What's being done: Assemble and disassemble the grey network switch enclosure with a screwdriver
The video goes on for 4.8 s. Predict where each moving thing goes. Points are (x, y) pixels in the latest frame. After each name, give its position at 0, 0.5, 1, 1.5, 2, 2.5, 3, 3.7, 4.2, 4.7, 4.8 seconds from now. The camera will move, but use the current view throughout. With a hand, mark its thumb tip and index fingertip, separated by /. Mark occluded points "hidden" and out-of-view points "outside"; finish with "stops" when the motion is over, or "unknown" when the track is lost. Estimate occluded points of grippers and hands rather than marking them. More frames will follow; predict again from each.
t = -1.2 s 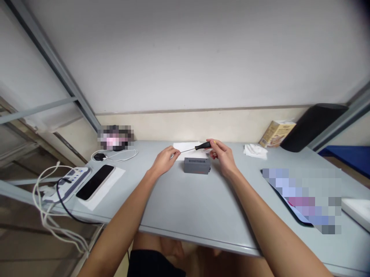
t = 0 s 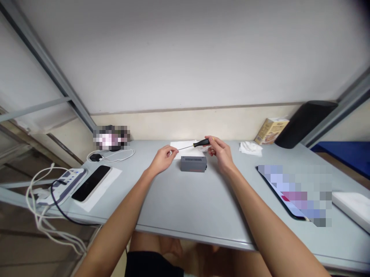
black and yellow screwdriver: (196, 144) (197, 144) (198, 142) (225, 138) (223, 141) (217, 141) (226, 143) (192, 150) stops
left hand: (178, 151)/(179, 153) (178, 150)/(179, 153) (179, 149)/(181, 152) (196, 159)/(195, 148) (199, 164)/(203, 159) (200, 164)/(206, 159) (199, 164)/(204, 159) (167, 147)/(171, 151) (171, 155)/(174, 155) stops
right hand: (209, 137)/(205, 138) (209, 137)/(205, 138) (212, 133)/(207, 135) (246, 121)/(235, 126) (237, 124)/(230, 128) (230, 127)/(219, 123) (239, 122)/(231, 134) (196, 144)/(195, 147) stops

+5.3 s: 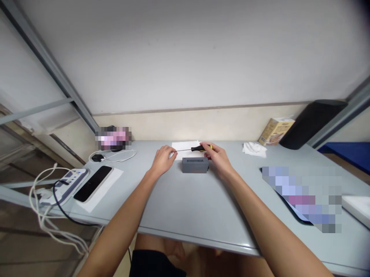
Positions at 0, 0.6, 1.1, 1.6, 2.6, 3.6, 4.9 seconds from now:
black and yellow screwdriver: (194, 148) (195, 148) (195, 148) (199, 146) (209, 142) (195, 145) (210, 147)
left hand: (176, 153)/(177, 154) (175, 152)/(177, 154) (176, 152)/(177, 154) (179, 151)/(181, 153) (180, 147)/(186, 148) (186, 155)/(190, 158) (187, 157)/(190, 158)
right hand: (202, 143)/(199, 145) (203, 142)/(200, 144) (203, 142)/(201, 144) (207, 139)/(206, 139) (220, 129)/(218, 130) (199, 142)/(202, 124) (222, 136)/(223, 141)

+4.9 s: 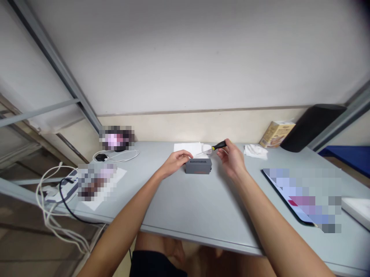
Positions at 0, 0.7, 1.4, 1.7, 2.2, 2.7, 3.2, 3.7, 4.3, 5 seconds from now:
black and yellow screwdriver: (213, 148) (216, 148) (216, 149) (216, 149) (215, 149) (214, 150) (215, 150) (225, 149) (227, 146) (211, 146)
grey network switch enclosure: (198, 166) (199, 166) (198, 171) (199, 173) (198, 173) (199, 173) (199, 173) (203, 173) (210, 173) (207, 171)
left hand: (190, 158)/(193, 159) (193, 166)/(191, 160) (192, 162)/(190, 166) (193, 169)/(192, 165) (190, 185)/(196, 164) (186, 183)/(199, 164) (188, 185)/(200, 166) (193, 185)/(202, 166) (201, 182)/(203, 169) (198, 164)/(197, 165)
right hand: (225, 138)/(225, 142) (227, 137)/(223, 140) (226, 139)/(223, 142) (226, 139)/(222, 142) (225, 138)/(222, 142) (224, 138)/(222, 143) (225, 138)/(223, 143) (235, 138)/(234, 142) (236, 131)/(234, 136) (222, 133)/(220, 132)

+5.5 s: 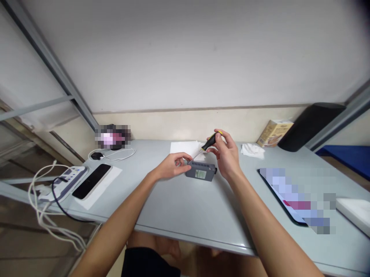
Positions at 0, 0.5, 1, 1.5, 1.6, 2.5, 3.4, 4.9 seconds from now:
black and yellow screwdriver: (206, 145) (207, 146) (205, 146) (206, 145) (206, 145) (214, 146) (218, 148) (214, 147)
left hand: (191, 167)/(192, 163) (190, 166)/(190, 162) (187, 166)/(189, 164) (188, 165)/(188, 165) (188, 165)/(188, 165) (174, 156)/(175, 158) (194, 168)/(202, 165) (196, 167)/(200, 164)
right hand: (216, 133)/(215, 131) (217, 133)/(215, 131) (216, 133)/(214, 131) (217, 133)/(215, 131) (218, 133)/(216, 131) (226, 132)/(224, 131) (232, 131)/(225, 130) (226, 131)/(222, 131)

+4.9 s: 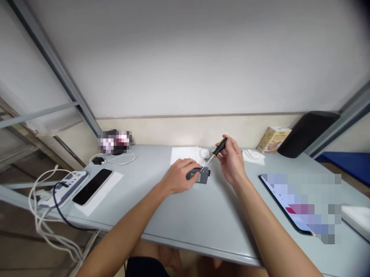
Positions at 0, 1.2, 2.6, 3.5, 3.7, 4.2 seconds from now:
right hand: (227, 138)/(223, 137) (232, 136)/(227, 134) (227, 140)/(225, 132) (221, 142)/(228, 130) stops

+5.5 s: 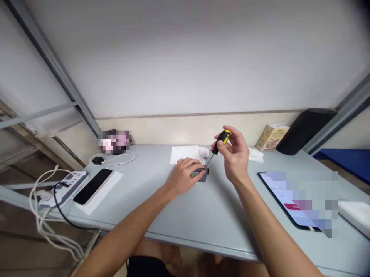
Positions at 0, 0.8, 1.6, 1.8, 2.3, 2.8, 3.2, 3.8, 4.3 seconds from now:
right hand: (217, 141)/(224, 128) (218, 141)/(225, 128) (217, 141)/(224, 128) (217, 142)/(222, 129) (218, 140)/(219, 135) (214, 136)/(211, 131) (218, 140)/(216, 130) (220, 140)/(222, 131) (219, 140)/(222, 129)

